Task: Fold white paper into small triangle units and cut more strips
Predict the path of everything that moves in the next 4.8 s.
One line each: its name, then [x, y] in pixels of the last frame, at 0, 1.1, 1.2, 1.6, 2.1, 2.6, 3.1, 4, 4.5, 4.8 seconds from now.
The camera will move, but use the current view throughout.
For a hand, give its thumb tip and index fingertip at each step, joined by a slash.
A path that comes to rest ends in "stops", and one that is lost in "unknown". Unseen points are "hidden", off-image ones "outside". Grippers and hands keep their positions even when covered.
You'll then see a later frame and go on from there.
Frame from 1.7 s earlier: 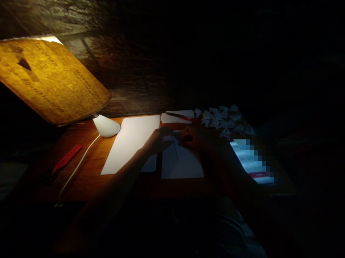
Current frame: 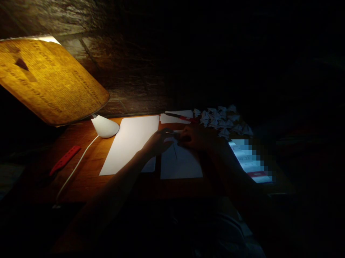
right hand: [179, 145]/[177, 141] [182, 137]/[176, 138] [183, 133]/[177, 132] [184, 135]/[180, 133] [184, 135]/[180, 134] [184, 136]/[180, 135] [184, 135]/[180, 135] [186, 135]/[180, 137] stops

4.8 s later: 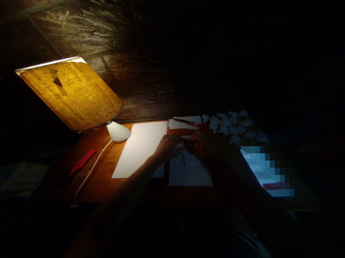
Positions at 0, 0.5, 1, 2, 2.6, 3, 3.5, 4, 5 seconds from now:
left hand: [181, 148]/[184, 144] [181, 148]/[184, 145] [181, 148]/[183, 145] [181, 147]/[184, 143] [180, 148]/[185, 139] [180, 148]/[184, 137] [180, 148]/[183, 141] [180, 148]/[186, 143] [180, 148]/[181, 139]

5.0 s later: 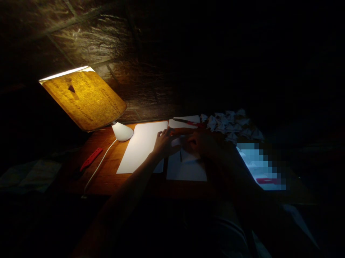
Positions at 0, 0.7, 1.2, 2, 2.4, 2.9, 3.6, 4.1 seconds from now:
left hand: [179, 146]/[180, 137] [179, 145]/[180, 135] [180, 146]/[183, 144] [180, 144]/[183, 143] [180, 145]/[185, 144] [180, 145]/[187, 143] [178, 144]/[182, 139] [178, 144]/[180, 137]
right hand: [191, 143]/[187, 144] [190, 142]/[187, 143] [189, 142]/[188, 143] [198, 143]/[196, 147] [198, 142]/[199, 146] [194, 141]/[192, 143] [195, 142]/[193, 144] [189, 143]/[188, 144]

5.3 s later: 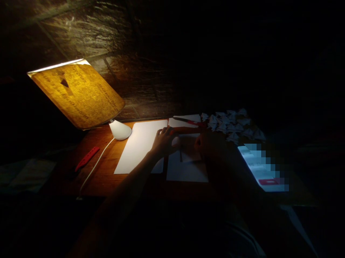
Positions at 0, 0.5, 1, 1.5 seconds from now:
right hand: [197, 144]/[198, 147] [196, 145]/[196, 146] [192, 142]/[191, 140] [191, 143]/[190, 142]

